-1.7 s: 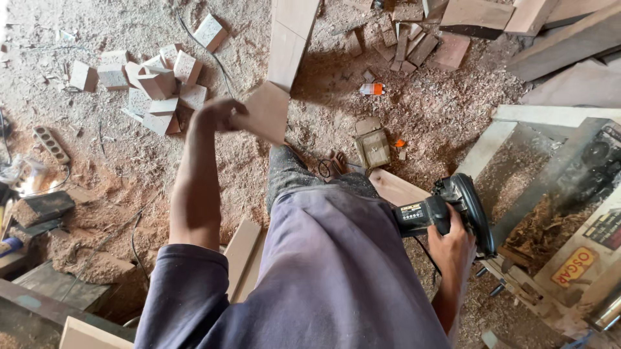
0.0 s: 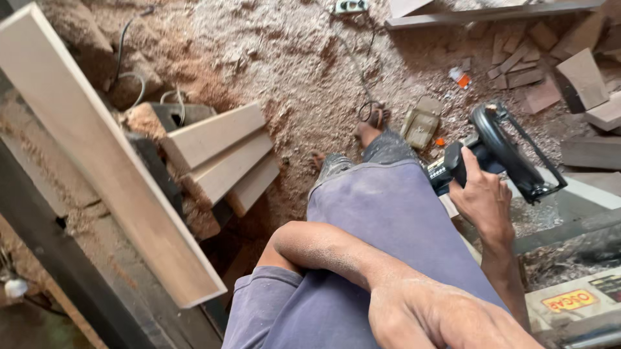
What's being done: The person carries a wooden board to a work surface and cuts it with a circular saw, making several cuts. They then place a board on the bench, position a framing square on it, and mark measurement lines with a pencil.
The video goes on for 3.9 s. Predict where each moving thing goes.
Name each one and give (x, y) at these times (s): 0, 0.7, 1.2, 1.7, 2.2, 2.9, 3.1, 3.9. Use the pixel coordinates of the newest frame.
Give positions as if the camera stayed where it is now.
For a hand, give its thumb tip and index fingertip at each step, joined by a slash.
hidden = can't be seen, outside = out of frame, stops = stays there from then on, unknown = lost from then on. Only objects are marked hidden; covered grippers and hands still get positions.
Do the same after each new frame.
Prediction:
black circular saw: (485, 155) (408, 131) (373, 51) (283, 27) (155, 105) (123, 141) (120, 144) (125, 141)
pale wooden board with pencil lines: (105, 160) (105, 160) (105, 160) (105, 160) (105, 160) (98, 193) (102, 188) (110, 186)
right hand: (452, 180)/(466, 148) (392, 160)/(390, 123) (366, 81)/(356, 45) (292, 51)/(276, 24) (178, 93)/(166, 83) (124, 110)/(119, 106) (117, 115)/(113, 112) (118, 114)/(111, 109)

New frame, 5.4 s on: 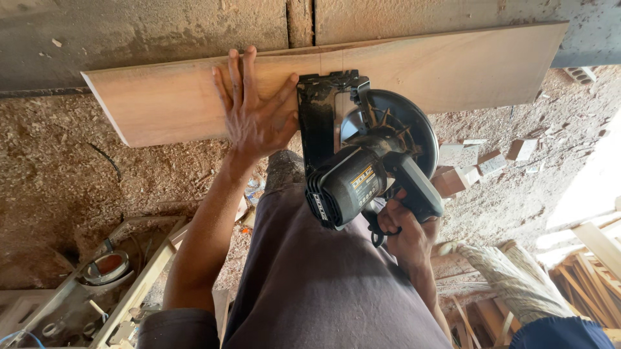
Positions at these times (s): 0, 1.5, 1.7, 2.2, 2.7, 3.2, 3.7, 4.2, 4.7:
black circular saw: (369, 160) (372, 132) (373, 127) (374, 118) (376, 109) (377, 88) (376, 40) (376, 22) (372, 24)
pale wooden board with pencil lines: (325, 70) (286, 84) (288, 81) (287, 82) (287, 82) (284, 81) (282, 80) (285, 89) (306, 115)
right hand: (395, 205)/(401, 197) (406, 180)/(416, 168) (407, 177)/(416, 163) (409, 168)/(421, 157) (413, 159)/(420, 148) (417, 137)/(424, 125) (421, 95)/(430, 72) (417, 72)/(433, 49) (415, 63)/(431, 52)

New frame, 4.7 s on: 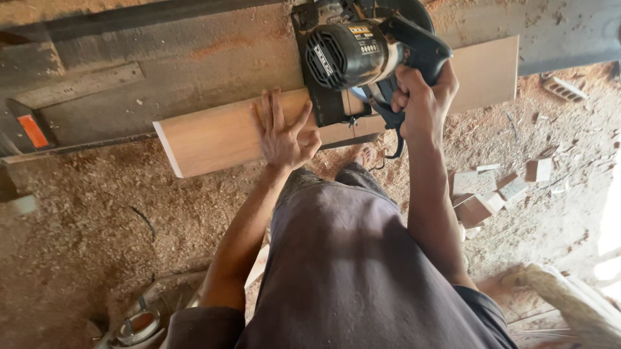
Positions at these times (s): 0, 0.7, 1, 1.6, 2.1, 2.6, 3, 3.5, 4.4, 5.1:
black circular saw: (367, 48) (360, 59) (361, 63) (387, 109) (475, 229) (478, 235) (470, 230) (470, 233) (463, 227) (449, 215)
pale wooden board with pencil lines: (325, 126) (327, 127) (327, 128) (312, 121) (358, 107) (366, 178) (148, 120) (294, 160) (332, 114) (326, 115)
left hand: (314, 132)/(312, 101) (308, 120)/(293, 87) (301, 112)/(290, 84) (301, 110)/(290, 83) (348, 143)/(346, 77) (343, 217)/(352, 154) (203, 182)/(159, 117) (276, 162)/(281, 154) (298, 89)/(305, 144) (298, 157)/(284, 96)
right hand: (403, 69)/(414, 60) (400, 63)/(411, 56) (400, 61)/(412, 53) (410, 134)/(427, 121) (454, 245)/(477, 226) (462, 244)/(484, 228) (452, 239)/(474, 220) (457, 242)/(479, 226) (457, 239)/(477, 221) (454, 249)/(471, 228)

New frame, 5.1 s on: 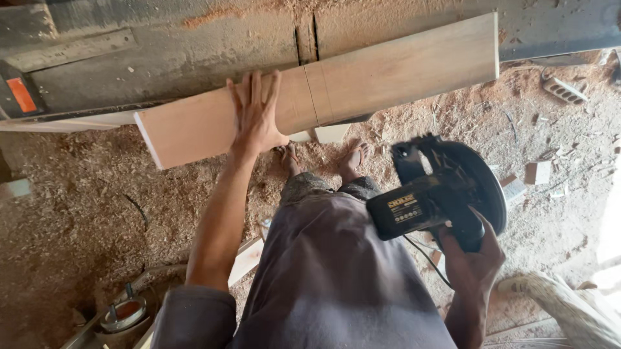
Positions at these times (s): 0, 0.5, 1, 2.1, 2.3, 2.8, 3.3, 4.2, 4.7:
black circular saw: (441, 194) (372, 161) (370, 161) (368, 149) (368, 147) (368, 147) (366, 140) (365, 124) (364, 119)
pale wooden board with pencil lines: (320, 92) (320, 80) (325, 85) (321, 88) (320, 87) (320, 87) (320, 84) (295, 106) (293, 110)
left hand: (291, 137)/(278, 69) (297, 96)/(281, 55) (297, 113)/(282, 75) (298, 117)/(286, 82) (302, 117)/(286, 81) (300, 118)/(286, 83) (300, 122)/(292, 87) (303, 122)/(291, 90) (302, 127)/(291, 95)
right hand: (446, 229)/(464, 207) (400, 199)/(401, 194) (404, 202)/(407, 191) (402, 183)/(406, 171) (402, 182)/(404, 166) (403, 181)/(404, 165) (400, 173)/(404, 162) (401, 156)/(406, 146) (401, 150)/(405, 140)

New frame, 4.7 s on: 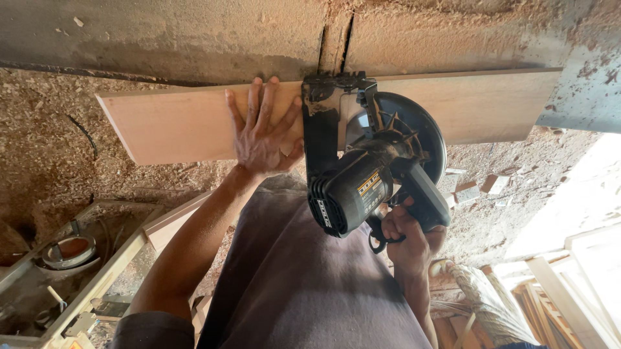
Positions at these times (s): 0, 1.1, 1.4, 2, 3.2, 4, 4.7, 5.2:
black circular saw: (374, 162) (377, 145) (376, 144) (385, 135) (389, 74) (359, 264) (351, 296) (313, 320)
pale wooden board with pencil lines: (296, 116) (294, 118) (292, 122) (299, 125) (326, 116) (315, 115) stops
left hand: (302, 138)/(297, 98) (300, 140)/(300, 101) (301, 146)/(299, 108) (306, 148)/(304, 110) (302, 125)/(292, 79) (343, 267)/(386, 262) (330, 287)/(362, 299) (298, 172)/(323, 159)
right hand: (401, 210)/(408, 201) (411, 196)/(420, 187) (412, 197)/(421, 184) (420, 188)/(430, 173) (412, 123)/(428, 108) (330, 277)/(331, 267) (311, 309)/(317, 287) (296, 313)/(323, 304)

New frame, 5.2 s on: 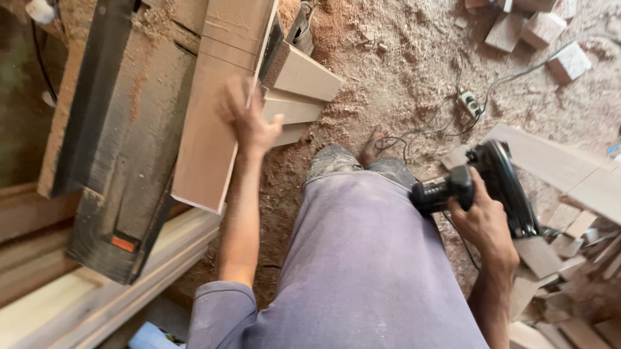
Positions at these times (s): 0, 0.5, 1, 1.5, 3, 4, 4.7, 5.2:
black circular saw: (480, 189) (427, 249) (442, 272) (478, 316) (431, 304) (388, 267) (403, 263) (416, 268)
pale wooden board with pencil lines: (225, 78) (230, 71) (327, 182) (458, 201) outside hidden hidden hidden
long plain wooden board: (534, 252) (534, 252) (534, 252) (534, 252) (534, 252) (482, 187) (452, 149) (468, 78)
left hand: (280, 112)/(255, 79) (243, 133)/(210, 83) (297, 214)/(317, 177) (477, 199)/(466, 210) outside (497, 230)/(506, 222) (523, 191)/(538, 186) (531, 143)/(545, 124)
right hand: (451, 201)/(471, 167) (404, 249)/(431, 229) (400, 266)/(427, 247) (444, 301)/(472, 291) (425, 302)/(432, 308) (389, 246)/(395, 255) (403, 238)/(410, 246) (419, 242)/(426, 252)

